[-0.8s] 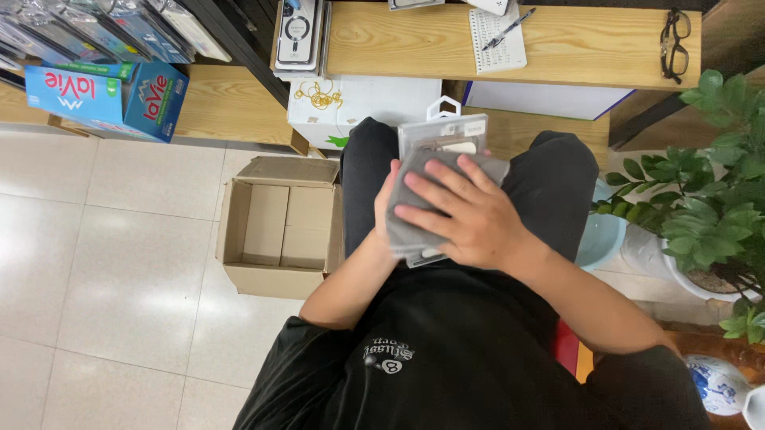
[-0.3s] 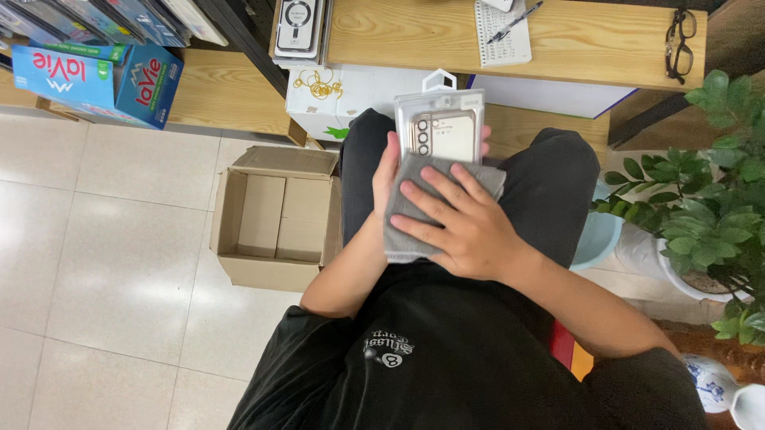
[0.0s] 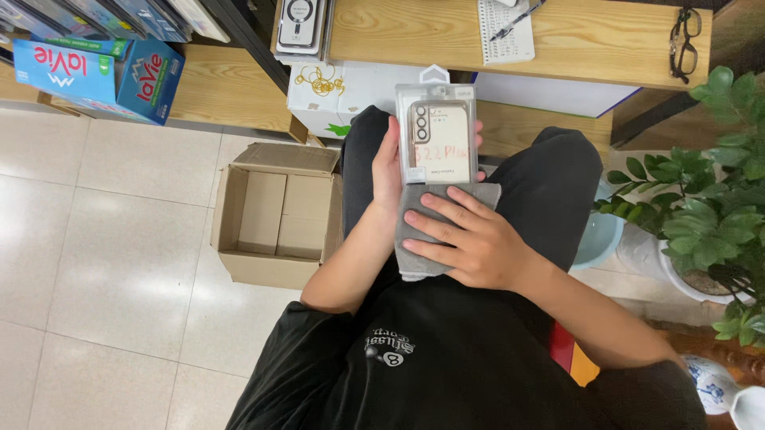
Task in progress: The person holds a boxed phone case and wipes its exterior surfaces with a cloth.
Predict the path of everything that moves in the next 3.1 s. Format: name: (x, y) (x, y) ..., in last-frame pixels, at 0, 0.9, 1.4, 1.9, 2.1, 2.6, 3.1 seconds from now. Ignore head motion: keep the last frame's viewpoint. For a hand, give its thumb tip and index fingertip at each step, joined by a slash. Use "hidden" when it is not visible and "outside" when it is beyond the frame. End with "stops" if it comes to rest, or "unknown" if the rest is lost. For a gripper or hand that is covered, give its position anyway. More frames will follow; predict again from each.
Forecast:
phone case in clear box: (436, 155) (443, 163) (429, 146) (427, 121) (423, 110) (435, 60) (428, 42)
gray cleaning cloth: (442, 227) (449, 227) (479, 219) (518, 148) (534, 98) (520, 102) (516, 96)
left hand: (392, 113)/(459, 108) (401, 122)/(463, 119) (379, 101)/(449, 95) (390, 84)/(441, 88) (393, 77)/(430, 81) (412, 27)/(421, 35) (409, 15)/(407, 25)
right hand: (428, 263)/(404, 240) (443, 255)/(419, 244) (489, 242)/(466, 227) (542, 129)/(528, 123) (577, 78)/(547, 66) (558, 81)/(541, 73) (549, 79)/(529, 72)

